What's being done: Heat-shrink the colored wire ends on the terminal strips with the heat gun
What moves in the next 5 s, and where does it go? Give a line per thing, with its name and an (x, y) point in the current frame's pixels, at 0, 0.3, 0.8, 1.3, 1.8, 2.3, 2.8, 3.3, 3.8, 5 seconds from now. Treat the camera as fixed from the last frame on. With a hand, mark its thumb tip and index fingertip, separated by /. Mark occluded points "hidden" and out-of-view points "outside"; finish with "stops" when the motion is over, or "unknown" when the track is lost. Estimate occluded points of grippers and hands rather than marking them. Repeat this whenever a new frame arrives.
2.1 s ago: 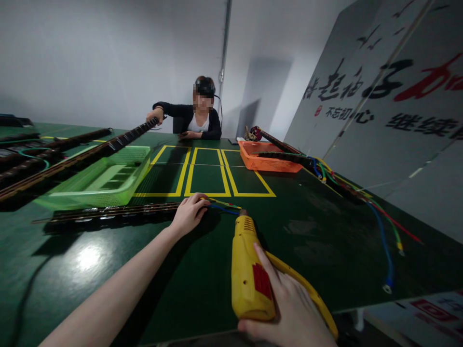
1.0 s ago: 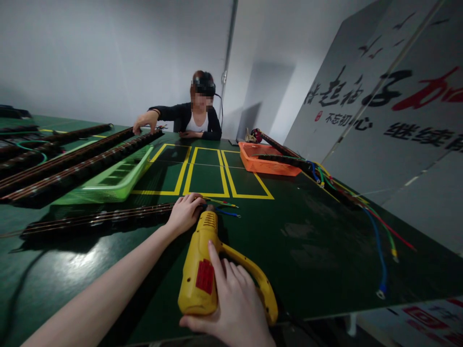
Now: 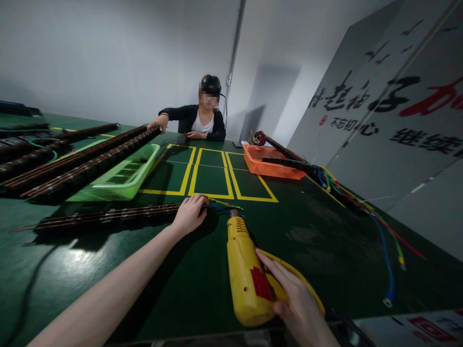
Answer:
yellow heat gun: (249, 272) (250, 272) (218, 269) (218, 269) (224, 270) (248, 272) (261, 275) (251, 272) (220, 268) (251, 270)
left hand: (205, 209)/(208, 206) (205, 210)/(209, 207) (207, 209)/(209, 207) (206, 209)/(209, 206) (206, 211)/(209, 207) (206, 210)/(210, 206) (207, 211)/(214, 205) (207, 212)/(215, 199) (207, 211)/(215, 201) (206, 211)/(210, 208)
right hand: (271, 302)/(260, 252) (274, 273)/(276, 278) (244, 273)/(247, 282) (234, 248)/(229, 236) (238, 245)/(231, 245) (261, 249)/(251, 248) (282, 264)/(275, 255) (270, 270)/(263, 259) (238, 264)/(232, 254) (284, 276)/(279, 276)

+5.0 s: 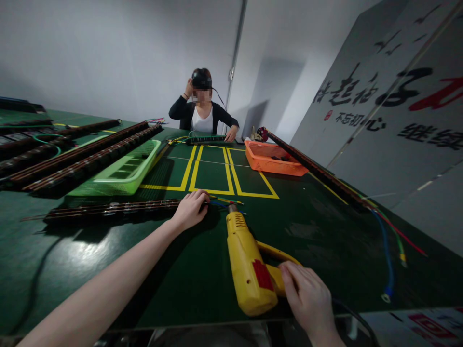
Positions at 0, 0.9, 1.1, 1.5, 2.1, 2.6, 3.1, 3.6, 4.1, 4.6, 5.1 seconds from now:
yellow heat gun: (249, 263) (245, 272) (233, 266) (216, 260) (217, 260) (218, 260) (216, 261) (234, 261) (263, 269) (223, 261) (219, 260)
long dark terminal strip with colored wires: (130, 208) (137, 205) (138, 204) (137, 204) (140, 201) (142, 201) (139, 203) (142, 201) stops
right hand: (281, 269)/(277, 270) (267, 304)/(276, 276) (254, 299)/(264, 272) (232, 294)/(243, 258) (210, 320)/(228, 242) (208, 319)/(230, 242) (208, 317)/(229, 240) (236, 320)/(245, 242) (267, 316)/(272, 246) (217, 319)/(235, 240) (223, 306)/(234, 249)

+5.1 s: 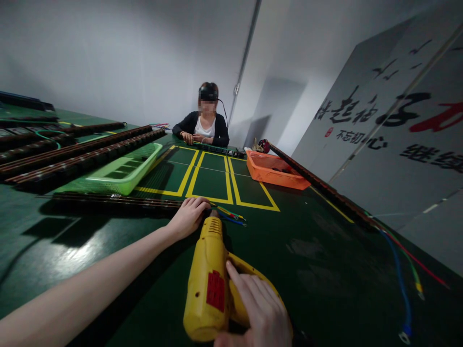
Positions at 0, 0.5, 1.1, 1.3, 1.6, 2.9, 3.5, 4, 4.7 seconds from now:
yellow heat gun: (211, 278) (232, 278) (259, 287) (254, 286) (223, 276) (230, 280) (255, 291) (224, 281) (202, 276)
right hand: (212, 339)/(230, 265) (263, 289)/(269, 298) (291, 297)/(291, 301) (286, 295)/(286, 300) (254, 288)/(257, 299) outside/(245, 256) (275, 338)/(265, 268) outside/(237, 252) outside/(212, 249)

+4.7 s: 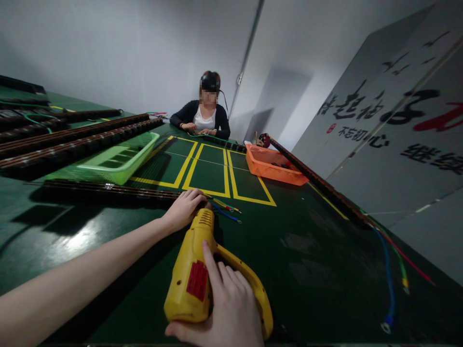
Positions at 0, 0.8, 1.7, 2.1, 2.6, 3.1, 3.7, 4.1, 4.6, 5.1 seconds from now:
yellow heat gun: (195, 267) (216, 273) (236, 279) (202, 264) (205, 264) (233, 277) (233, 280) (207, 269) (203, 267) (232, 277)
right hand: (167, 335)/(207, 241) (215, 310)/(226, 246) (222, 335)/(249, 250) (179, 321)/(215, 238) (182, 325)/(217, 239) outside/(243, 251) (218, 340)/(247, 252) (186, 329)/(220, 244) (178, 333)/(215, 241) outside/(241, 252)

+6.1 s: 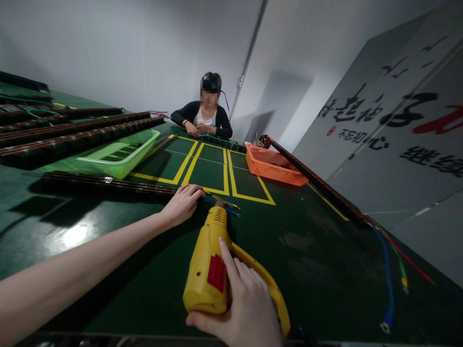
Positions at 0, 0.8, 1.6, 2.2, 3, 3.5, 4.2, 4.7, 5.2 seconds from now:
yellow heat gun: (211, 261) (214, 265) (240, 277) (198, 259) (217, 270) (244, 280) (202, 263) (201, 263) (228, 277)
left hand: (194, 202)/(205, 198) (193, 202)/(204, 198) (194, 202)/(204, 198) (194, 202)/(204, 198) (194, 202)/(205, 198) (194, 202)/(205, 198) (194, 203)/(205, 198) (201, 200)/(204, 198) (206, 198)/(205, 197)
right hand: (189, 322)/(224, 237) (197, 335)/(223, 240) outside/(249, 253) (172, 315)/(214, 235) (198, 345)/(227, 245) outside/(253, 257) (176, 326)/(216, 239) (177, 331)/(215, 240) (208, 344)/(240, 253)

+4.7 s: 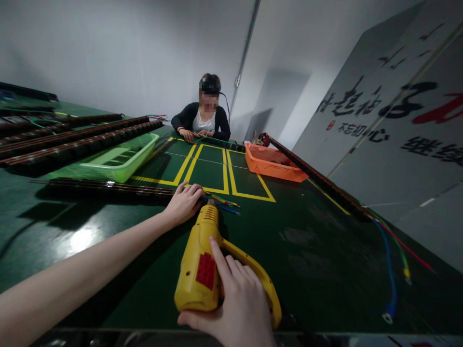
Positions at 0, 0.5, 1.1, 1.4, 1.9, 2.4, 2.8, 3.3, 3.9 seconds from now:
yellow heat gun: (202, 259) (228, 272) (197, 265) (193, 262) (231, 270) (220, 264) (191, 257) (213, 264) (230, 266)
right hand: (180, 324)/(215, 237) (211, 336)/(240, 249) (171, 329)/(215, 241) (165, 327)/(210, 239) (210, 326)/(247, 249) (193, 317)/(237, 247) (159, 323)/(209, 235) (192, 326)/(230, 243) (208, 315)/(248, 247)

